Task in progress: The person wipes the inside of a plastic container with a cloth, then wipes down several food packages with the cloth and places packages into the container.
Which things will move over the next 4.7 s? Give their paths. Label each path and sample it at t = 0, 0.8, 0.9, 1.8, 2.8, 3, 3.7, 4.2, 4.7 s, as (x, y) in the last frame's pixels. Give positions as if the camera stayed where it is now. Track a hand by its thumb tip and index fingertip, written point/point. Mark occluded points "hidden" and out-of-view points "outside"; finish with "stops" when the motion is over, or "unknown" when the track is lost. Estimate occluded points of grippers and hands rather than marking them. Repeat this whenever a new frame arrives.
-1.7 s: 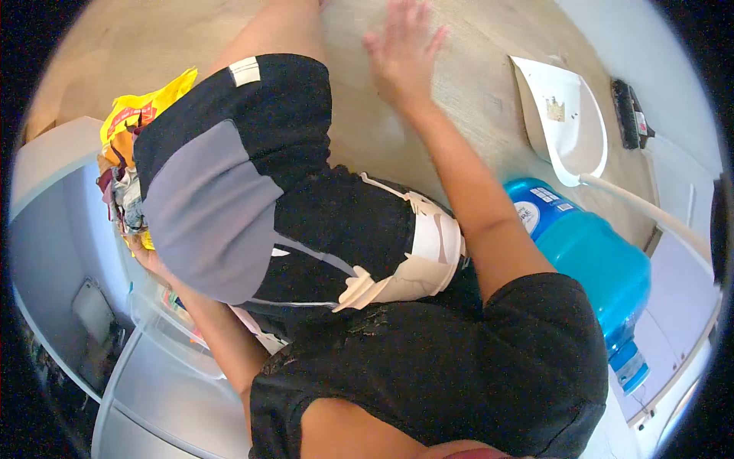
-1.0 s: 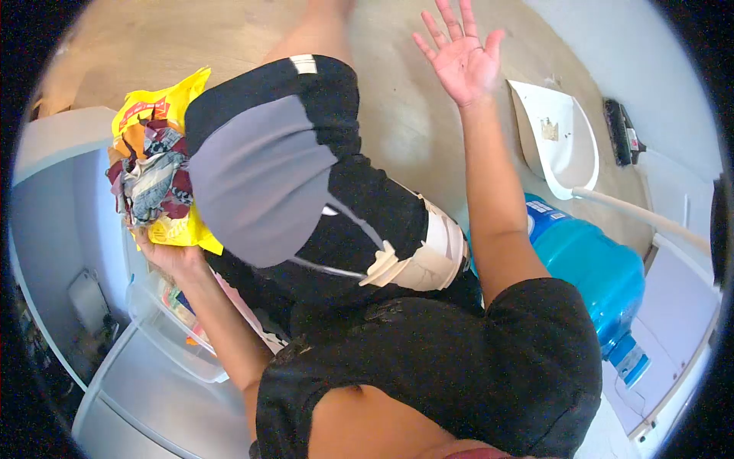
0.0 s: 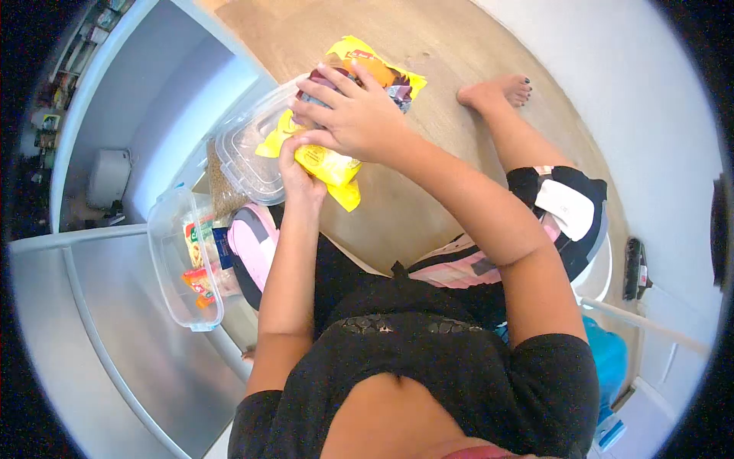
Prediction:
yellow HOBE noodle package: (342, 124) (345, 115) (343, 115) (407, 151) (401, 148) (404, 159) (400, 158) (398, 161) (394, 170)
multicolored patchwork cloth: (358, 87) (440, 94) (442, 95) (445, 120) (467, 109) (417, 108) (401, 93) (423, 104) (394, 103)
left hand: (295, 135)/(306, 120) (298, 140)/(311, 118) (299, 140)/(311, 119) (423, 101)/(410, 90) (399, 98)/(398, 99) (403, 96)/(405, 97) (390, 99)/(396, 100) (397, 109)/(401, 109) (392, 116)/(396, 114)
right hand: (306, 131)/(304, 100) (447, 58)/(438, 61) (458, 62)/(449, 63) (434, 99)/(442, 85) (461, 86)/(465, 85) (413, 86)/(416, 78) (389, 108)/(396, 86) (415, 89)/(419, 102) (394, 103)/(402, 102)

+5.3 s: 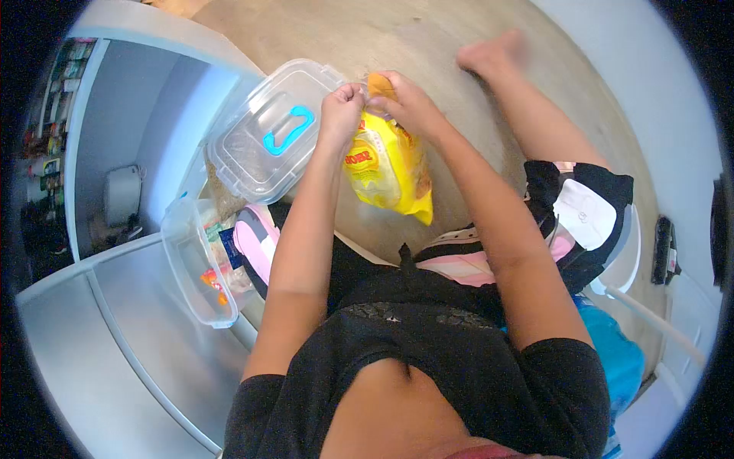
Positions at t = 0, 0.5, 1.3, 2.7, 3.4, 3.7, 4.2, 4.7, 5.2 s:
yellow HOBE noodle package: (388, 158) (388, 157) (399, 152) (390, 141) (407, 127) (399, 139) (383, 133) (401, 147) (398, 129)
multicolored patchwork cloth: (381, 90) (418, 94) (379, 90) (383, 86) (385, 110) (402, 100) (408, 101) (385, 95) (442, 66)
left hand: (366, 88)/(374, 90) (364, 94)/(370, 95) (375, 89)/(382, 88) (341, 98)/(354, 105) (344, 96)/(355, 105) (364, 105)/(363, 93) (357, 75)/(355, 75) (377, 72)/(385, 78) (368, 74)/(375, 79)
right hand: (371, 99)/(376, 75) (412, 73)/(419, 73) (372, 77)/(374, 83) (393, 82)/(397, 60) (373, 137)/(377, 126) (400, 98)/(405, 85) (400, 87)/(401, 81) (377, 90)/(393, 62) (454, 52)/(451, 38)

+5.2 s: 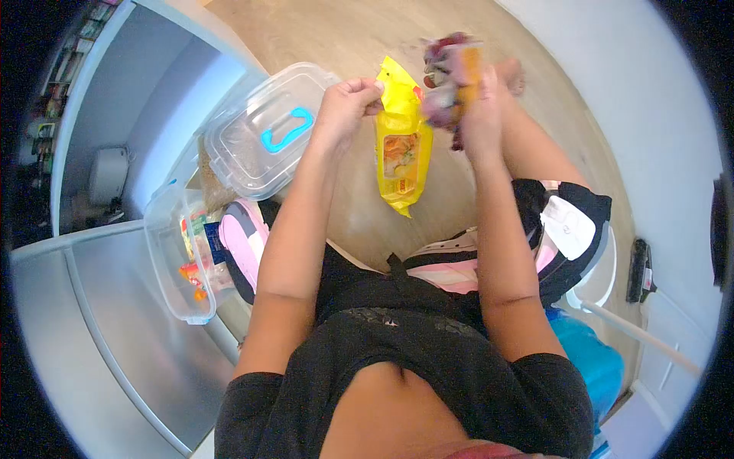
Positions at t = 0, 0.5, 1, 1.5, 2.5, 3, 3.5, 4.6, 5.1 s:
yellow HOBE noodle package: (403, 138) (401, 116) (398, 122) (408, 152) (394, 135) (393, 139) (418, 102) (378, 121) (371, 129)
multicolored patchwork cloth: (451, 85) (376, 139) (390, 126) (418, 88) (400, 102) (384, 97) (395, 97) (444, 139) (434, 70)
left hand: (382, 84)/(387, 89) (377, 78)/(379, 78) (376, 77)/(377, 78) (397, 88)/(401, 90) (355, 69)/(352, 72) (382, 82)/(376, 86) (325, 71)/(338, 75) (302, 89)/(324, 72) (330, 117)/(327, 107)
right hand: (464, 73)/(461, 61) (380, 166)/(362, 139) (385, 151)/(379, 130) (427, 69)/(431, 73) (405, 110)/(405, 83) (400, 91)/(407, 68) (357, 116)/(360, 80) (444, 79)/(434, 73) (431, 74)/(432, 62)

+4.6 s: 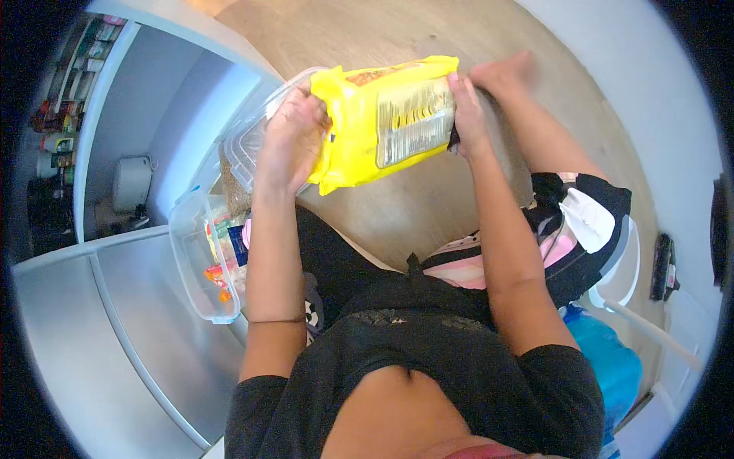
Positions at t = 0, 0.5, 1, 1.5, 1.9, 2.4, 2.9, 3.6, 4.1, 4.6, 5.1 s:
yellow HOBE noodle package: (382, 122) (382, 130) (385, 138) (382, 120) (367, 117) (369, 119) (405, 132) (409, 133) (403, 147) (402, 148) (390, 150)
multicolored patchwork cloth: (455, 135) (439, 66) (411, 75) (444, 74) (447, 137) (430, 68) (432, 96) (444, 93) (416, 109) (437, 105) (433, 129)
left hand: (304, 96)/(326, 77) (341, 120)/(338, 110) (350, 131)/(345, 119) (334, 137)/(329, 118) (307, 150)/(312, 120) (310, 152)/(323, 122) (396, 154)/(385, 140) (381, 82)/(383, 81) (354, 96)/(365, 97) (348, 98)/(360, 101) (401, 125)/(370, 111)
right hand: (450, 75)/(441, 70) (435, 71)/(437, 59) (418, 87)/(414, 80) (455, 79)/(449, 72) (439, 77)/(422, 81) (444, 67)/(427, 72) (426, 107)/(423, 88) (440, 95)/(446, 81) (420, 122)/(418, 107) (442, 117)/(442, 104) (427, 128)/(436, 104)

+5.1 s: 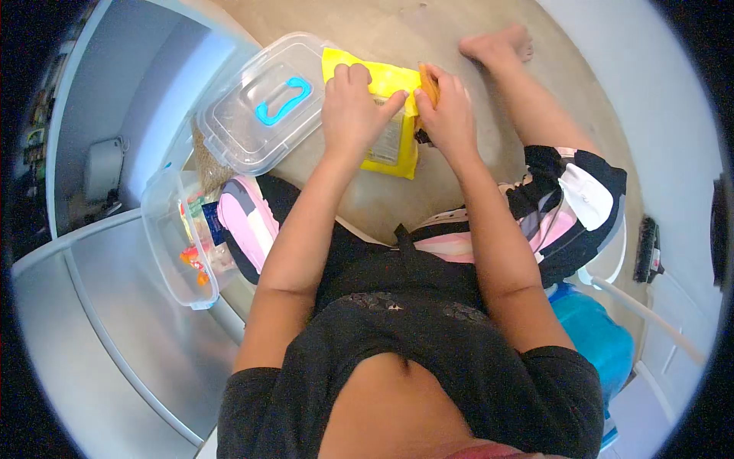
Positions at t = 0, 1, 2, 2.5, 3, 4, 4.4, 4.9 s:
yellow HOBE noodle package: (381, 115) (376, 122) (369, 120) (372, 116) (381, 115) (370, 136) (370, 134) (360, 141)
multicolored patchwork cloth: (428, 94) (425, 125) (410, 79) hidden hidden (419, 70) (417, 81) (370, 94)
left hand: (394, 87)/(360, 72) (391, 117)/(377, 103) (358, 131)/(358, 126) (356, 110)/(354, 104) (377, 91)/(380, 84) (368, 103)/(373, 104) (361, 97)/(367, 96) (356, 98)/(365, 94)
right hand: (421, 92)/(431, 68) (421, 92)/(420, 97) (407, 89)/(403, 83) (399, 86)/(401, 83) (406, 81)/(410, 79) (420, 88)/(411, 72) (429, 94)/(418, 81) (386, 108)/(372, 88)

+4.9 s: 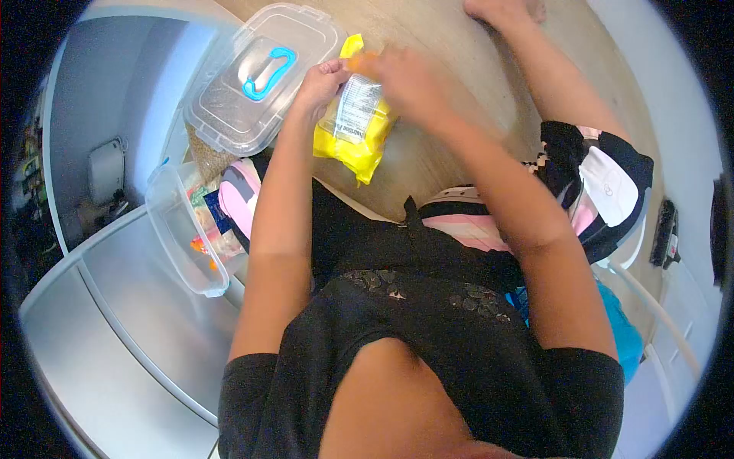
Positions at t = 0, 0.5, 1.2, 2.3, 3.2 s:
yellow HOBE noodle package: (359, 115) (361, 109) (372, 100) (366, 115) (361, 111)
multicolored patchwork cloth: (365, 64) (418, 48) (442, 94) (366, 75) (380, 62)
left hand: (351, 68)/(361, 63) (350, 68)/(358, 65) (350, 75)/(353, 74) (335, 80)/(345, 84) (324, 80)/(333, 86)
right hand: (384, 79)/(366, 58) (426, 58)/(408, 46) (405, 66)/(397, 50) (382, 100)/(360, 97) (380, 90)/(361, 78)

